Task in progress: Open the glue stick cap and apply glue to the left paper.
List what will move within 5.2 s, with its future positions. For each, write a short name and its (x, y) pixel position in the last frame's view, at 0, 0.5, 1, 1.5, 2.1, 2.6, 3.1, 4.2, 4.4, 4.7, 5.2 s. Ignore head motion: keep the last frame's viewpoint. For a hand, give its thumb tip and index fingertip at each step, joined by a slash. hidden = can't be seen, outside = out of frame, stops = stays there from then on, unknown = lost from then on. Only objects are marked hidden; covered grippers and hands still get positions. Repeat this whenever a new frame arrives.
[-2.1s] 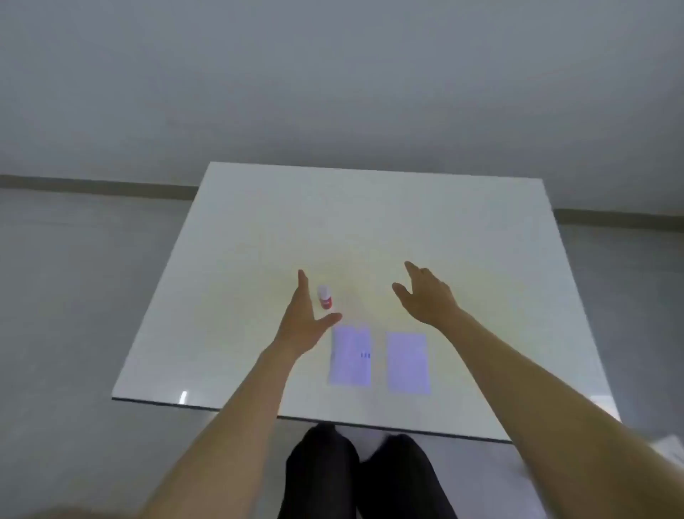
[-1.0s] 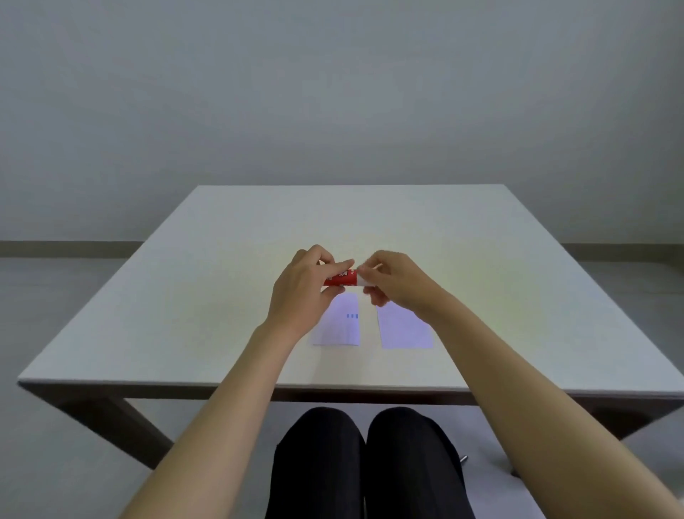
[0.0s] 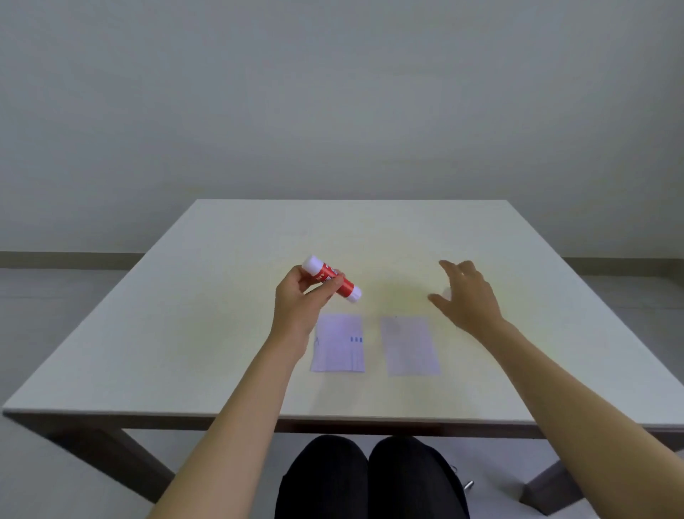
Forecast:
red glue stick: (333, 279) (340, 274) (344, 278) (346, 283) (350, 283) (348, 291) (358, 313) (361, 322) (360, 357) (375, 329) (386, 339)
left hand: (337, 279)/(331, 274) (345, 274)/(340, 272) (351, 276)/(344, 271) (350, 281)/(346, 276) (350, 282)/(350, 277) (352, 296)/(353, 279) (329, 363)/(325, 311) stops
right hand: (432, 296)/(443, 263) (363, 278)/(362, 290) (371, 275)/(359, 297) (375, 277)/(369, 314) (365, 291)/(357, 300) (362, 288)/(346, 300) (357, 314)/(356, 305) (364, 323)/(358, 315) (362, 359)/(353, 354) (377, 331)/(370, 323) (390, 341)/(381, 334)

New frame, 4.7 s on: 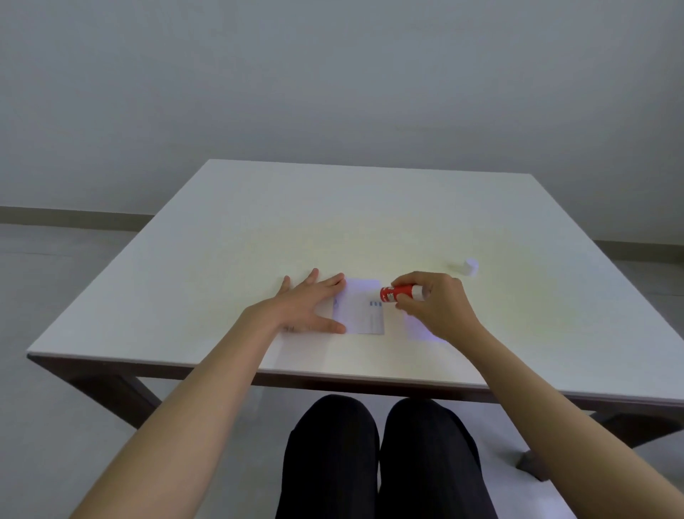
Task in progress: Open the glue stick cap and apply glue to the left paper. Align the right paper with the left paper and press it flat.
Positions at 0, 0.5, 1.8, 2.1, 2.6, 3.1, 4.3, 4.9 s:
red glue stick: (398, 293) (409, 304) (348, 245) (313, 226) (310, 237) stops
paper slip with printed text: (358, 307) (358, 307) (358, 307) (358, 307) (359, 295) (356, 317) (439, 293) (436, 304)
left hand: (346, 326)/(344, 276) (347, 326)/(343, 274) (351, 235)/(347, 233) (319, 209)/(312, 220) (316, 220)/(307, 236) (316, 231)/(277, 205) (411, 295)/(399, 285) (405, 306)/(392, 295)
right hand: (399, 296)/(392, 288) (412, 306)/(403, 299) (369, 298)/(374, 281) (344, 347)/(347, 337) (348, 351)/(359, 348) (328, 389)/(357, 377) (456, 308)/(462, 318) (449, 323)/(463, 335)

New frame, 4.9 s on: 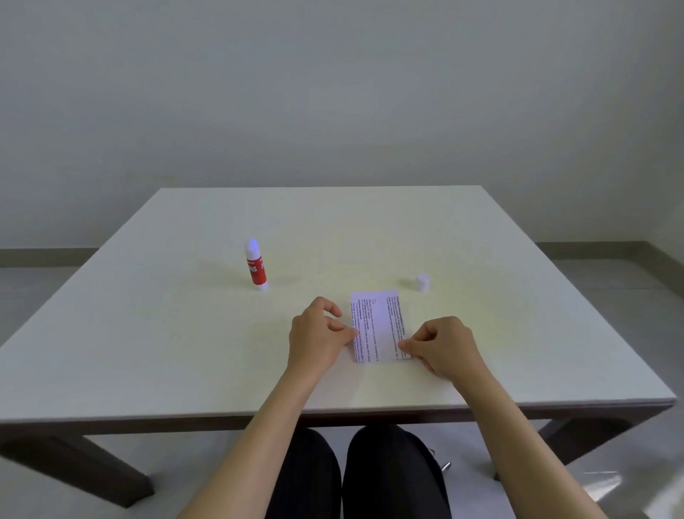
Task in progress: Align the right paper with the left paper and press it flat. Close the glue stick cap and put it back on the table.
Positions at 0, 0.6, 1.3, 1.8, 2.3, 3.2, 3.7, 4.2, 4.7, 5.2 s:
red glue stick: (256, 268) (256, 268) (256, 268) (256, 268) (256, 268) (256, 268) (254, 265) (329, 275) (330, 276) (320, 274)
paper slip with printed text: (379, 326) (382, 331) (340, 331) (324, 340) stops
left hand: (356, 329)/(340, 319) (360, 333)/(346, 316) (327, 348)/(323, 300) (327, 351)/(323, 300) (327, 354)/(322, 299) (325, 350)/(319, 297) (264, 263)/(261, 266) (337, 264)/(336, 261) (339, 261)/(338, 263) (330, 258)/(326, 259)
right hand: (401, 343)/(414, 354) (403, 348)/(417, 342) (358, 335)/(358, 325) (324, 331)/(337, 292) (312, 373)/(329, 315) (316, 349)/(332, 300) (347, 315)/(356, 299) (343, 281)/(323, 306) (356, 275)/(324, 305) (347, 276)/(316, 296)

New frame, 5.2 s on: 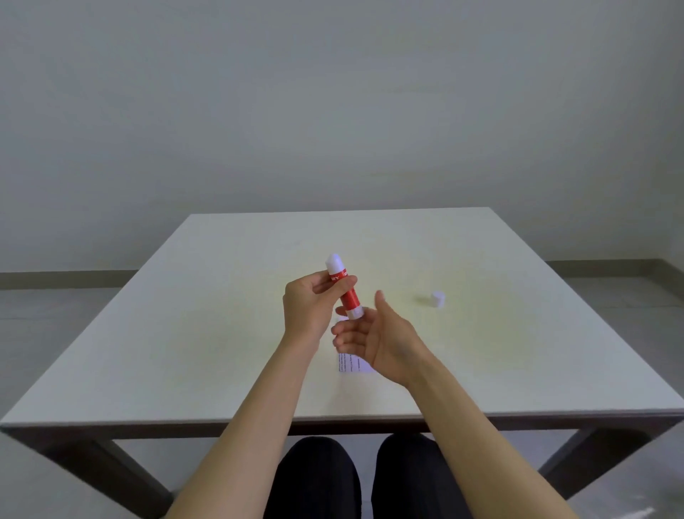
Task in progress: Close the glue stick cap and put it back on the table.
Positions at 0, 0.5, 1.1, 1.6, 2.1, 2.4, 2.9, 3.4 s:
red glue stick: (346, 290) (345, 289) (327, 294) (340, 297) (348, 293) (341, 296) (301, 277) (302, 291)
white glue stick cap: (437, 299) (437, 299) (405, 292) (370, 284) (372, 288) (363, 292) (299, 258) (300, 272)
left hand: (355, 275)/(351, 276) (352, 276)/(350, 279) (343, 295)/(341, 282) (356, 306)/(349, 293) (365, 301)/(356, 287) (357, 303)/(350, 288) (309, 269)/(291, 268) (310, 286)/(291, 284)
right hand: (369, 292)/(341, 310) (368, 296)/(343, 307) (436, 305)/(428, 294) (370, 294)/(365, 276) (369, 286)/(371, 289) (362, 284)/(363, 291) (394, 281)/(390, 299) (390, 294)/(386, 305)

